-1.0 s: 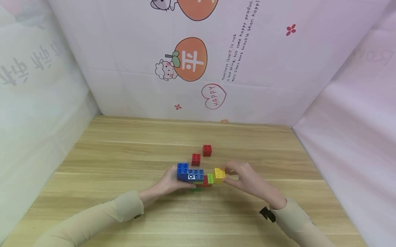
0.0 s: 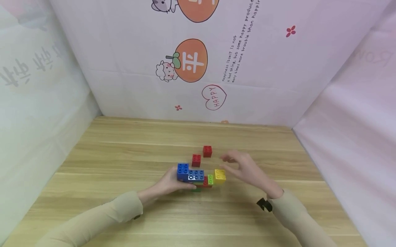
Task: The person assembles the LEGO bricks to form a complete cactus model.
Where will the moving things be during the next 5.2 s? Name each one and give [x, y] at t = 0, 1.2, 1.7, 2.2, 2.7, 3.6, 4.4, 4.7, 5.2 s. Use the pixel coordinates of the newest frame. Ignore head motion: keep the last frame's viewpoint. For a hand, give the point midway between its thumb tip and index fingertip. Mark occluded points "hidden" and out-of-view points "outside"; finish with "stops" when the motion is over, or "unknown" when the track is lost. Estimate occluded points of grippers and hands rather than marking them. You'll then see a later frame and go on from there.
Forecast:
red LEGO brick: [207, 151] [207, 151] [208, 152] [210, 157] [210, 154] [206, 160] [203, 165] [202, 167] [200, 170]
right hand: [224, 164] [215, 151] [213, 152] [215, 156] [215, 154] [212, 161] [208, 166] [207, 168] [205, 170]

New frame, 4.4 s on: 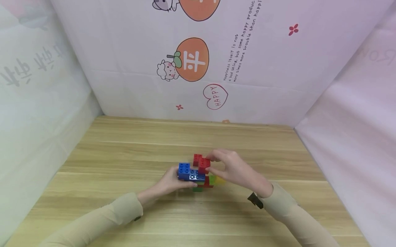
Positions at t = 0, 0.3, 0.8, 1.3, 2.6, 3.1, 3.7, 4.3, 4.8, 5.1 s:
right hand: [210, 166] [209, 168] [207, 170] [207, 173] [205, 173] [206, 172] [205, 171] [211, 157] stops

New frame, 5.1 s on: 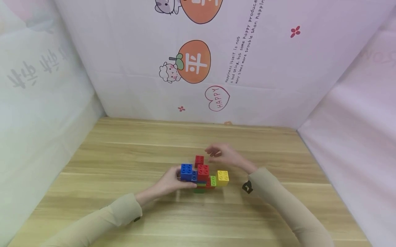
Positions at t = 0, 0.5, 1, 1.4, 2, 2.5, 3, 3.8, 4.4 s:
red LEGO brick: [199, 161] [199, 161] [199, 160] [200, 159] [205, 155] [203, 155] [205, 156] [208, 157] [206, 160]
right hand: [211, 157] [206, 160] [203, 162] [204, 161] [208, 158] [208, 156] [209, 158] [212, 159] [210, 163]

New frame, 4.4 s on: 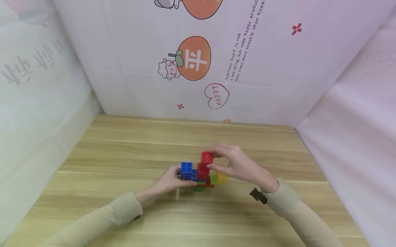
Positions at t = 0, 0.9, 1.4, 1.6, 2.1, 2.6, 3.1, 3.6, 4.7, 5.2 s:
yellow LEGO brick: [223, 178] [223, 178] [223, 178] [223, 178] [223, 178] [223, 178] [224, 175] [223, 174] [218, 160] [217, 157]
red LEGO brick: [203, 172] [203, 172] [203, 172] [203, 172] [203, 172] [203, 172] [204, 173] [204, 172] [201, 151] [200, 149]
red LEGO brick: [207, 158] [204, 163] [205, 163] [205, 163] [205, 163] [205, 163] [205, 163] [205, 161] [202, 139] [200, 138]
multicolored LEGO cactus model: [200, 178] [199, 178] [200, 178] [199, 178] [200, 179] [200, 178] [201, 178] [201, 177] [200, 163] [199, 160]
left hand: [200, 177] [200, 177] [199, 177] [199, 177] [200, 177] [199, 177] [193, 173] [191, 173] [190, 153] [190, 152]
right hand: [210, 162] [207, 165] [207, 165] [207, 165] [207, 165] [213, 165] [227, 177] [227, 175] [223, 157] [221, 156]

